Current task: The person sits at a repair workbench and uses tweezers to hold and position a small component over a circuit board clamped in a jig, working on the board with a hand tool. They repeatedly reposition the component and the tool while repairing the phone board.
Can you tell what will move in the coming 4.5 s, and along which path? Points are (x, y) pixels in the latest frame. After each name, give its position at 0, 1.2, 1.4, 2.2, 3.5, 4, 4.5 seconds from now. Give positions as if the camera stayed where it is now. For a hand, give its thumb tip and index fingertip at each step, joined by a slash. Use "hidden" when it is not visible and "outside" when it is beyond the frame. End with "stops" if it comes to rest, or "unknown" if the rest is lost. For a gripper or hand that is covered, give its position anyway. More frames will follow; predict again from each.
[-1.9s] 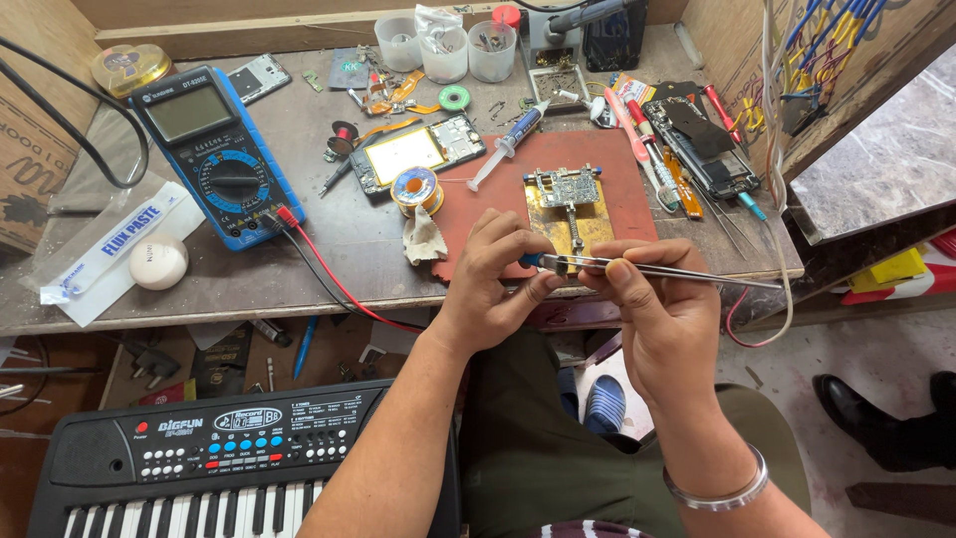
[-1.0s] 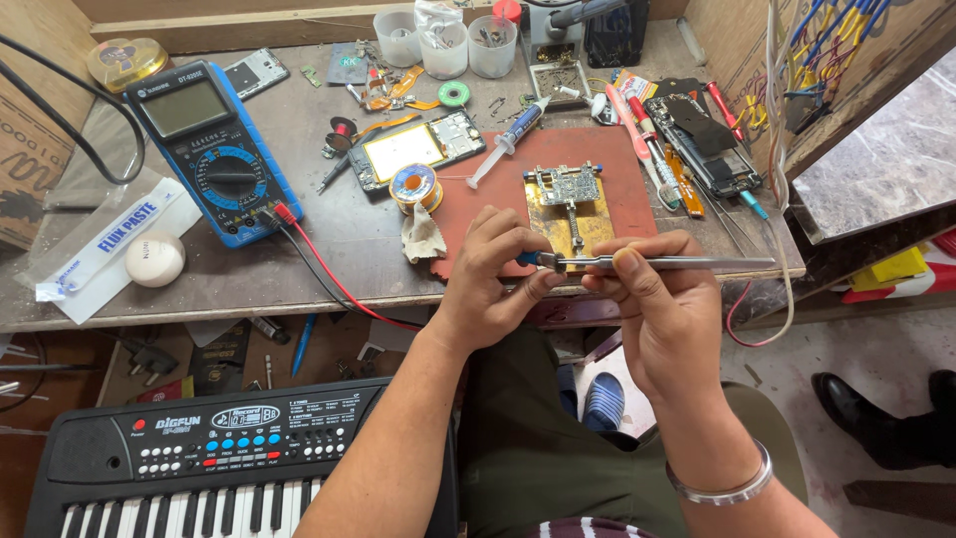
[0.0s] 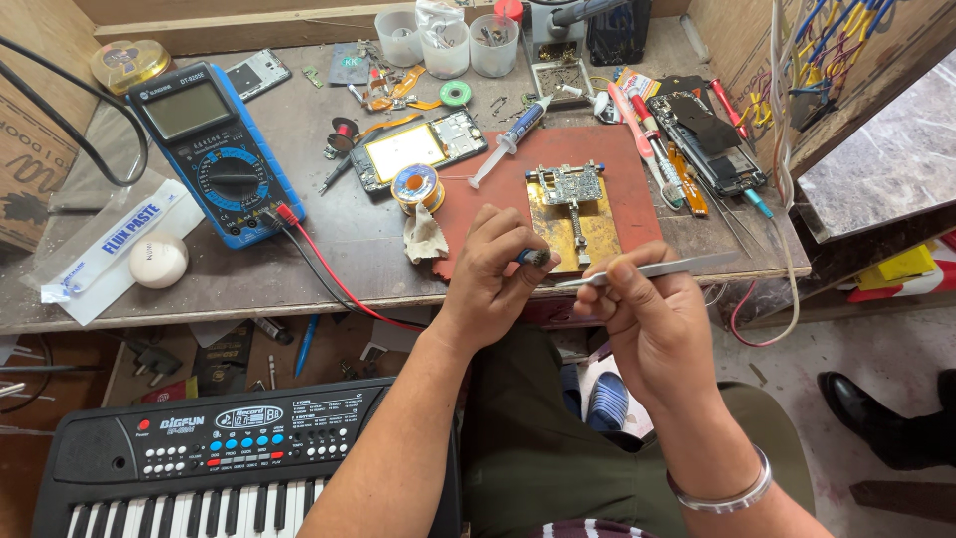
long metal tweezers: (639, 272) (620, 271) (609, 283) (656, 291) (658, 294) (656, 287) (660, 295)
left hand: (557, 259)/(542, 256) (563, 280)/(542, 273) (556, 260)/(532, 265) (561, 269)/(544, 265) (566, 273)/(544, 269) (566, 277)/(546, 271) (566, 268)/(543, 270)
right hand: (631, 268)/(626, 269) (616, 264)/(610, 265) (606, 281)/(598, 287) (598, 288)/(620, 277) (612, 296)/(631, 278) (616, 281)/(628, 277) (624, 294)/(633, 281)

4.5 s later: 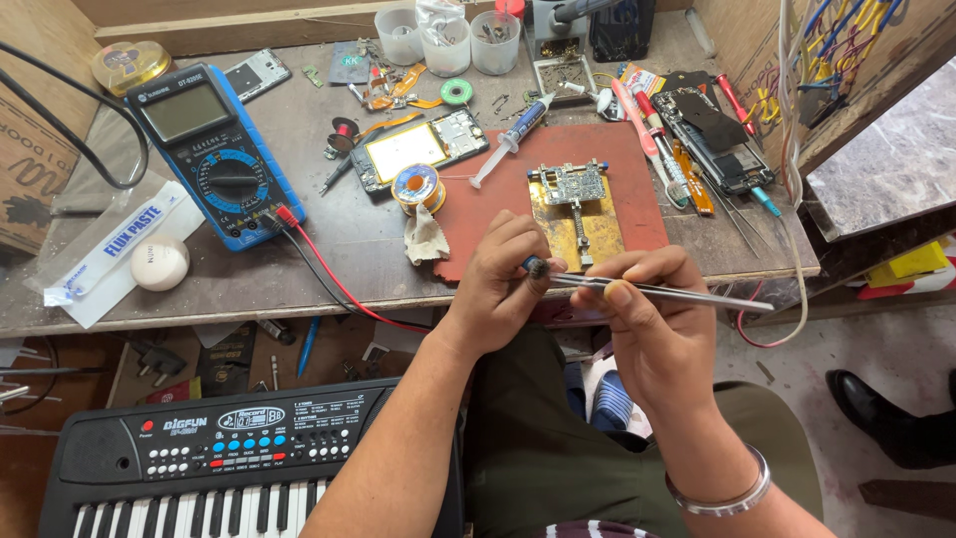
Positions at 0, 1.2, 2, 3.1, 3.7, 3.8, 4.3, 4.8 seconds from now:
long metal tweezers: (660, 293) (637, 365) (649, 339) (662, 334) (663, 323) (658, 330) (661, 305) (660, 328)
left hand: (565, 266)/(542, 268) (568, 273)/(553, 270) (571, 273)/(562, 270) (572, 274)/(553, 271) (569, 272)/(558, 266) (569, 273)/(559, 267) (574, 273)/(551, 271) (565, 273)/(559, 267)
right hand: (623, 292)/(633, 279) (570, 326)/(604, 325) (591, 313)/(623, 303) (602, 307)/(621, 303) (609, 309)/(632, 295) (603, 312)/(626, 301) (620, 293)/(636, 288) (602, 312)/(625, 301)

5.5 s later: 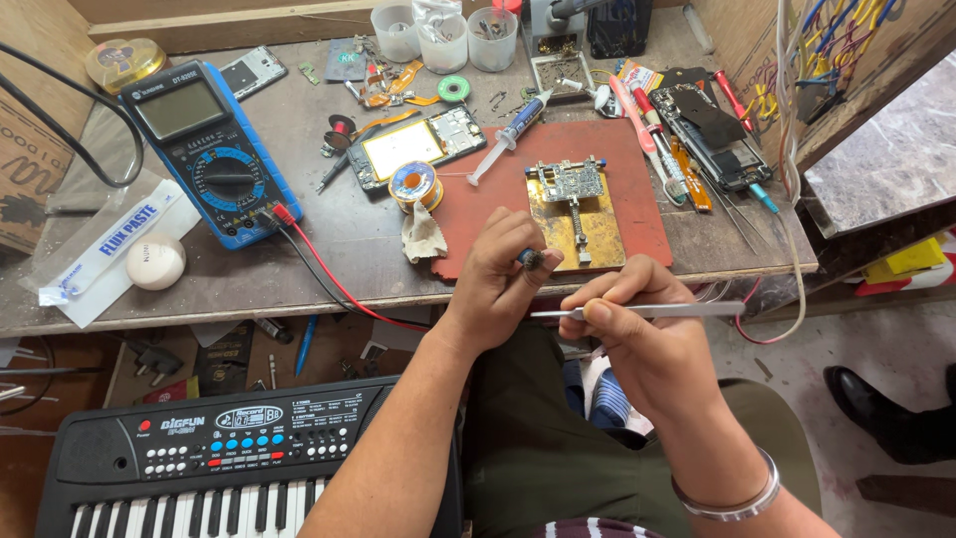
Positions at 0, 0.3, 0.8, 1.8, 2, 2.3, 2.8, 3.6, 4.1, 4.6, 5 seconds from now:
long metal tweezers: (639, 311) (654, 324) (648, 308) (663, 307) (662, 317) (653, 336) (660, 324) (662, 317) (666, 302) (664, 299) (664, 314)
right hand: (603, 306)/(614, 296) (598, 311)/(624, 299) (602, 297)/(623, 291) (621, 302)/(639, 293) (602, 306)/(628, 293) (589, 318)/(612, 305) (603, 312)/(629, 299) (603, 305)/(625, 294) (619, 297)/(639, 285) (637, 292)/(649, 282) (607, 300)/(629, 292)

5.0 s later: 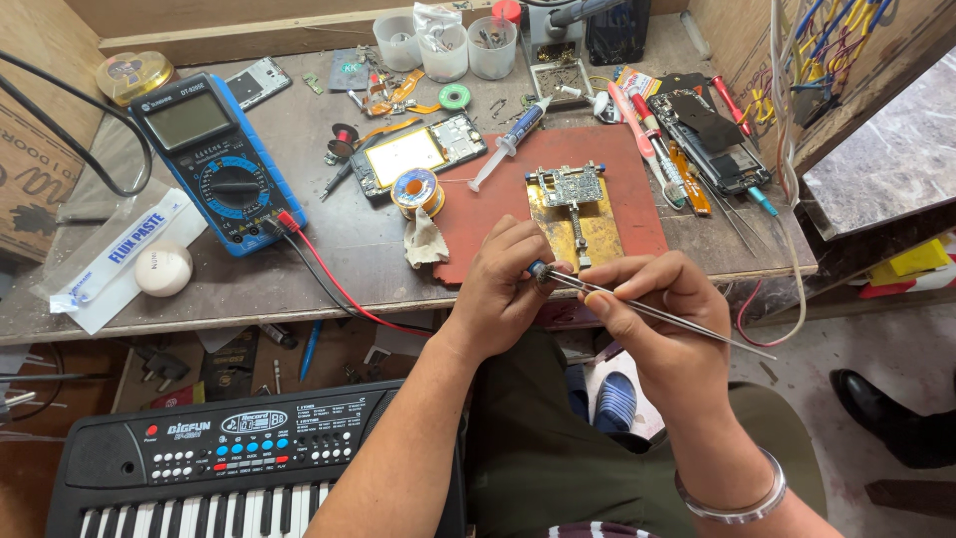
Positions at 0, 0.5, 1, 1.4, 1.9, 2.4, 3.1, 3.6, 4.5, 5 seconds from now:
right hand: (604, 302)/(626, 294) (609, 298)/(629, 289) (609, 299)/(629, 289) (629, 294)/(643, 287) (624, 295)/(643, 286) (612, 295)/(634, 289) (606, 305)/(630, 295) (612, 298)/(638, 294) (600, 310)/(630, 299) (605, 309)/(636, 303)

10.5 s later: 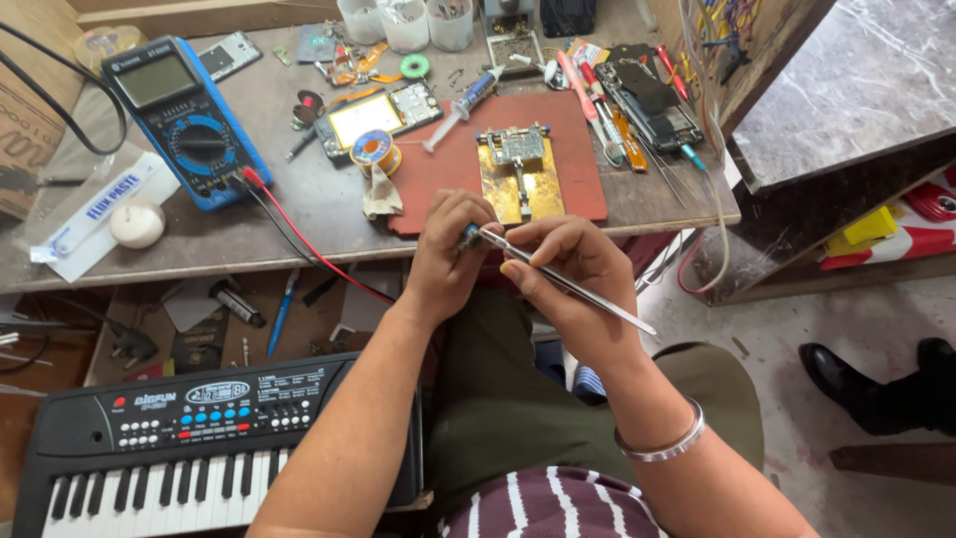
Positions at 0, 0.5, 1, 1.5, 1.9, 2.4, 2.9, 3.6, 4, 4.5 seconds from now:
long metal tweezers: (566, 282) (588, 266) (569, 213) (599, 224) (584, 240) (591, 225) stops
small blue tool with dark metal tip: (471, 235) (471, 238) (447, 221) (470, 204) (475, 212) (477, 211) (476, 210) (481, 212) (473, 209) (474, 210)
left hand: (501, 233)/(488, 232) (503, 232)/(492, 233) (476, 202)/(466, 210) (481, 215)/(488, 198) (472, 211)/(482, 210) (477, 211)/(482, 214) (480, 211)/(482, 215) (485, 213)/(485, 213) stops
right hand: (515, 272)/(536, 260) (535, 265)/(552, 244) (521, 217)/(538, 194) (563, 209)/(555, 203) (535, 219)/(532, 214) (540, 212)/(534, 209) (536, 213)/(534, 210) stops

